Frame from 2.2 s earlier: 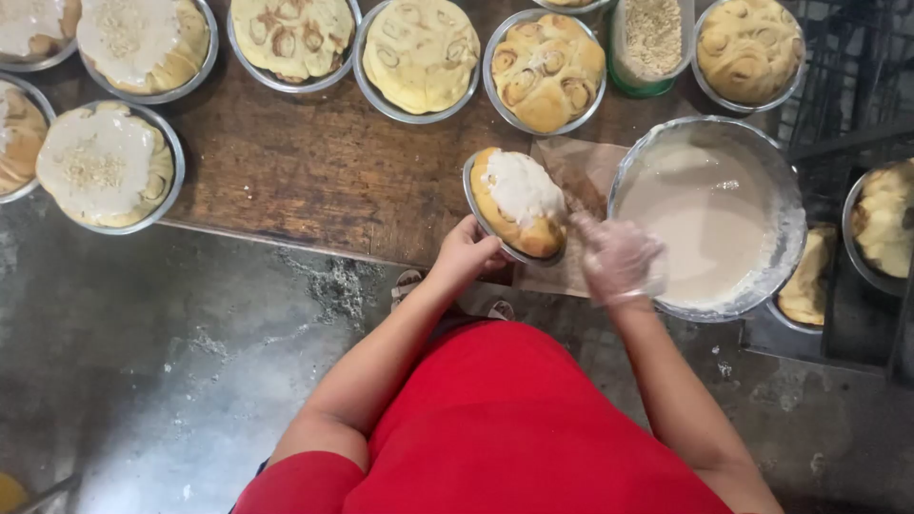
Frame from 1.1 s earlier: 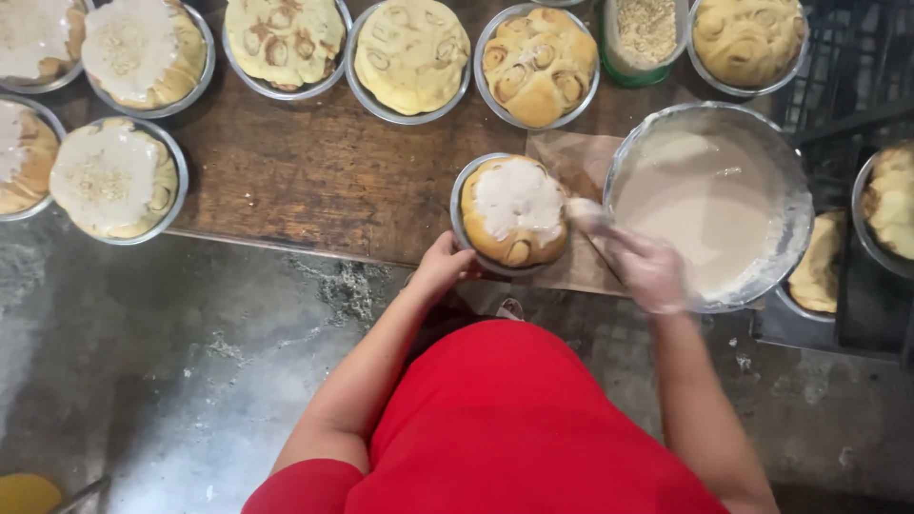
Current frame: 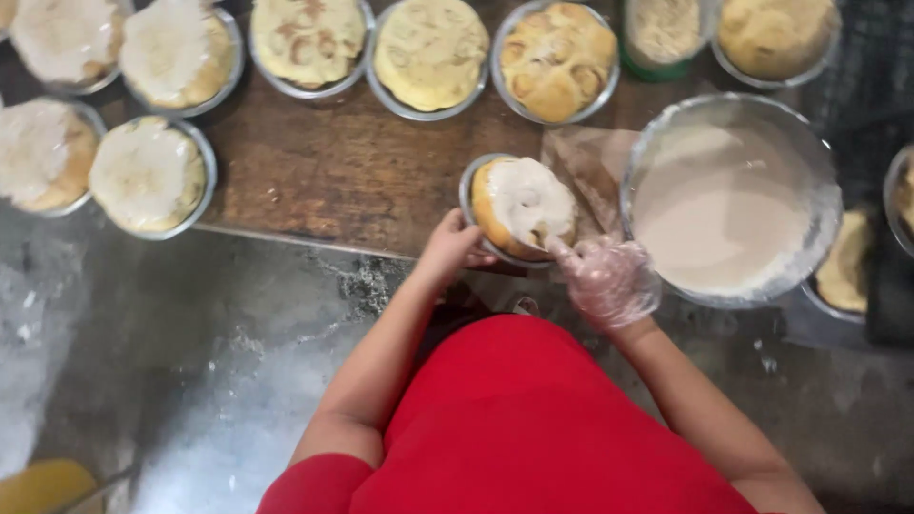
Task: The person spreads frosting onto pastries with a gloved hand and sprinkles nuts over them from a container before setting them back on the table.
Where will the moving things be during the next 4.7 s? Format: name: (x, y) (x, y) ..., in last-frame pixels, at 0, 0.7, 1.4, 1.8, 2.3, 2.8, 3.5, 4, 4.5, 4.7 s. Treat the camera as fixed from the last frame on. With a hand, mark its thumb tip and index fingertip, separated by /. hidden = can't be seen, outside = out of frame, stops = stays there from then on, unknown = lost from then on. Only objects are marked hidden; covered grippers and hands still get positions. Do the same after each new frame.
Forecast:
frosted pastry in round tin: (520, 208) (512, 202) (517, 200) (512, 202) (516, 204) (505, 211) (495, 204) stops
metal spoon: (548, 238) (622, 216) (552, 231) (548, 238) (538, 236) (559, 232) (535, 230) (527, 228) (544, 229) (546, 233)
left hand: (480, 226)/(478, 217) (487, 248)/(487, 237) (501, 247)/(503, 233) (492, 241)/(492, 227) (499, 248)/(499, 230) (463, 240)/(467, 224) (488, 266)/(497, 254) (483, 242)/(482, 226) (472, 233)/(474, 220) (463, 234)/(463, 223)
right hand: (584, 264)/(572, 248) (640, 245)/(635, 228) (551, 245)/(539, 234) (576, 262)/(553, 242) (545, 252)/(531, 238) (581, 250)/(564, 232) (563, 244)/(548, 227) (556, 249)/(537, 228) (584, 245)/(564, 227) (586, 248)/(563, 229)

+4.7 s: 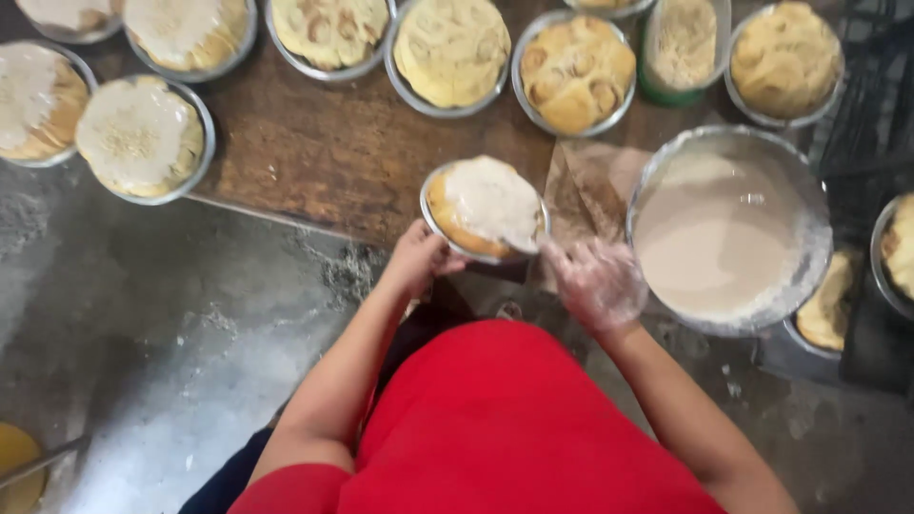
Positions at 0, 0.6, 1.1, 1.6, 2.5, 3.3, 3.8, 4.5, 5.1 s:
frosted pastry in round tin: (484, 208) (481, 213) (483, 229) (428, 203) (506, 122) (569, 100) (565, 94) (560, 94) (523, 90)
metal spoon: (527, 246) (716, 306) (718, 315) stops
left hand: (444, 238)/(445, 227) (435, 255)/(430, 246) (441, 261)/(444, 243) (368, 238)/(374, 220) (433, 166)/(445, 145) (512, 153)/(513, 140) (504, 162)/(503, 147) (499, 161)/(497, 146) (456, 150)/(458, 132)
right hand: (564, 265)/(543, 244) (738, 322)/(736, 315) (724, 195)/(731, 199) (680, 106)/(688, 106) (717, 10)/(715, 11) (585, 61)/(565, 55) (616, 11)/outside (623, 39)/(573, 21) (534, 28)/(506, 10)

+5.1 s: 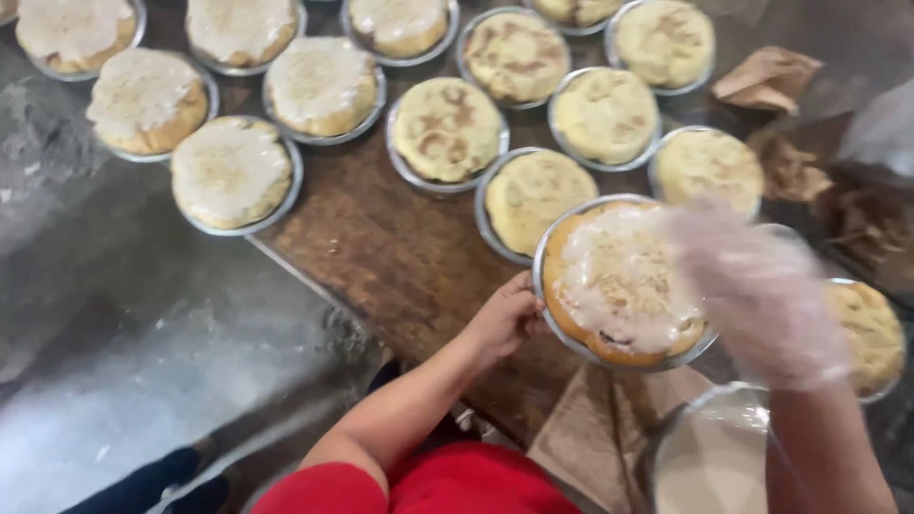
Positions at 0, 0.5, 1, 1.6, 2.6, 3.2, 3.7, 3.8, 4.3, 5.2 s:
frosted pastry in round tin: (626, 281) (295, 116) (224, 94) (416, 158) (432, 152) stops
cinnamon roll pastry in round tin: (447, 133) (447, 133) (419, 162) (438, 326) (430, 338) (409, 328) (518, 392) (536, 401) (567, 408) (584, 418)
pale swirl pastry in round tin: (537, 203) (537, 203) (537, 203) (537, 203) (537, 203) (537, 203) (537, 203) (537, 203) (537, 203) (525, 276)
left hand: (537, 299)/(546, 283) (253, 198)/(259, 171) (190, 186)/(192, 153) (378, 199)/(378, 193) (378, 334)/(378, 334) (348, 316)/(350, 318) (463, 337)/(460, 339) (478, 345)/(474, 347) (503, 369)/(499, 369) (490, 319)/(491, 308)
right hand: (685, 281)/(665, 254) (480, 225)/(481, 219) (449, 229)/(452, 230) (496, 356)/(501, 353) (475, 339)/(487, 335) (478, 319)/(472, 317) (556, 404)/(585, 381) (574, 417)/(608, 399) (544, 467)/(554, 430) (555, 315)/(563, 310)

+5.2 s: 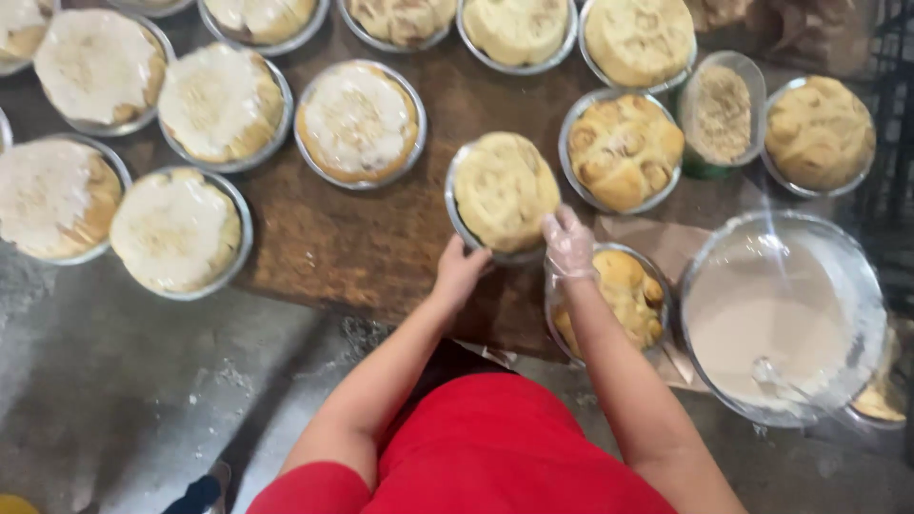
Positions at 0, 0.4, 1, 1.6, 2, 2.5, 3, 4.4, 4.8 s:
pale swirl pastry in round tin: (503, 196) (485, 212) (477, 211) (474, 219) (490, 184) (484, 147) (487, 129) stops
dark cinnamon pastry in round tin: (398, 10) (398, 10) (398, 10) (398, 10) (398, 10) (398, 10) outside (494, 194) (557, 219)
left hand: (487, 250)/(483, 239) (447, 245)/(454, 225) (426, 214)/(426, 208) (427, 200)/(428, 203) (448, 212)/(449, 207) (451, 205)/(455, 199) (356, 39)/(359, 42) (457, 233)/(466, 210) (499, 259)/(507, 230)
right hand: (546, 220)/(551, 211) (522, 185)/(544, 173) (518, 198)/(535, 188) (503, 212)/(523, 174) (483, 218)/(465, 182) (470, 200)/(450, 171) (502, 235)/(508, 218) (521, 248)/(489, 223) (572, 282)/(585, 233)

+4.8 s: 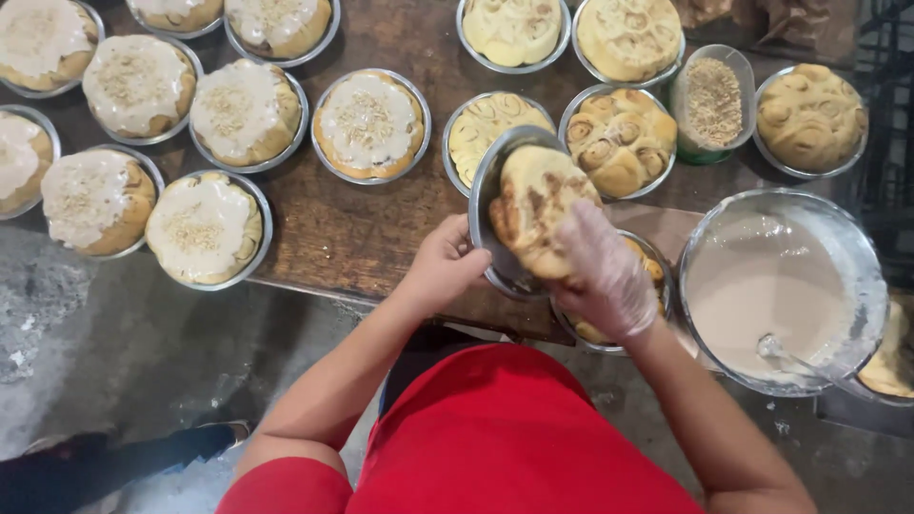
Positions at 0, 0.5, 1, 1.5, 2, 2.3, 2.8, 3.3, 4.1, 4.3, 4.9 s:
frosted pastry in round tin: (371, 126) (371, 126) (371, 126) (360, 87) (371, 36) (383, 42) stops
metal spoon: (793, 360) (793, 360) (793, 360) (793, 360) (793, 360) (793, 360) (793, 360) (793, 360) (793, 360) (777, 357) (755, 353)
cinnamon roll pastry in round tin: (621, 290) (621, 290) (621, 290) (621, 290) (621, 290) (621, 290) (621, 290) (621, 290) (621, 290) (621, 290) (575, 289)
dark cinnamon pastry in round tin: (538, 210) (491, 220) (350, 262) (338, 232) (359, 213) (354, 215) (370, 185) stops
left hand: (486, 252)/(494, 225) (428, 257)/(435, 233) (320, 307)/(324, 285) (300, 270)/(307, 258) (302, 244)/(302, 235) (298, 238)/(295, 228) (277, 203)/(277, 192) (330, 172)/(337, 161) (469, 262)/(470, 257) (506, 312)/(509, 303) (503, 315)/(500, 300)
right hand: (554, 270)/(563, 219) (550, 199)/(541, 173) (420, 169)/(414, 161) (412, 120)/(400, 126) (421, 86)/(422, 81) (472, 48)/(479, 49) (469, 50)/(482, 52) (579, 319)/(582, 323) (712, 371)/(714, 381) (803, 366)/(804, 365) (772, 369)/(761, 362)

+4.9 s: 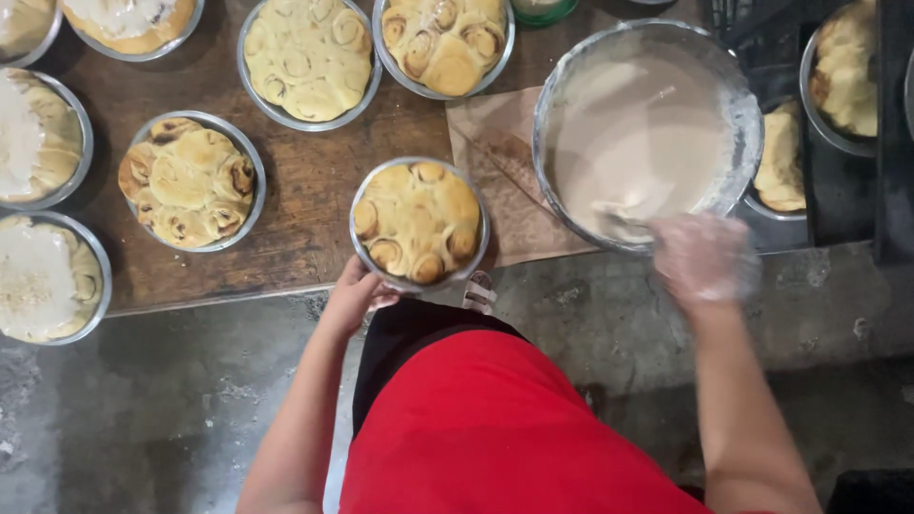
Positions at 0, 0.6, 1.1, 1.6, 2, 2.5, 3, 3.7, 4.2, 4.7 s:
metal spoon: (631, 223) (499, 189) (422, 206) (432, 207) (577, 187) (452, 172) (437, 214) (542, 227) (489, 187) (451, 216)
cinnamon roll pastry in round tin: (418, 223) (411, 210) (429, 219) (430, 209) (437, 196) (436, 189) (437, 196) stops
left hand: (382, 270)/(381, 254) (381, 266)/(379, 259) (387, 253)/(386, 241) (369, 212)/(362, 205) (367, 220)/(361, 210) (399, 238)/(398, 222) (383, 226)/(385, 218) (374, 207)/(372, 195) (422, 241)/(420, 225) (416, 237)/(415, 213)
right hand: (660, 232)/(650, 228) (540, 213)/(531, 199) (463, 216)/(447, 200) (472, 224)/(454, 206) (593, 216)/(588, 205) (492, 202)/(483, 187) (475, 229)/(452, 217) (567, 240)/(570, 242) (519, 220)/(506, 201) (495, 230)/(471, 221)

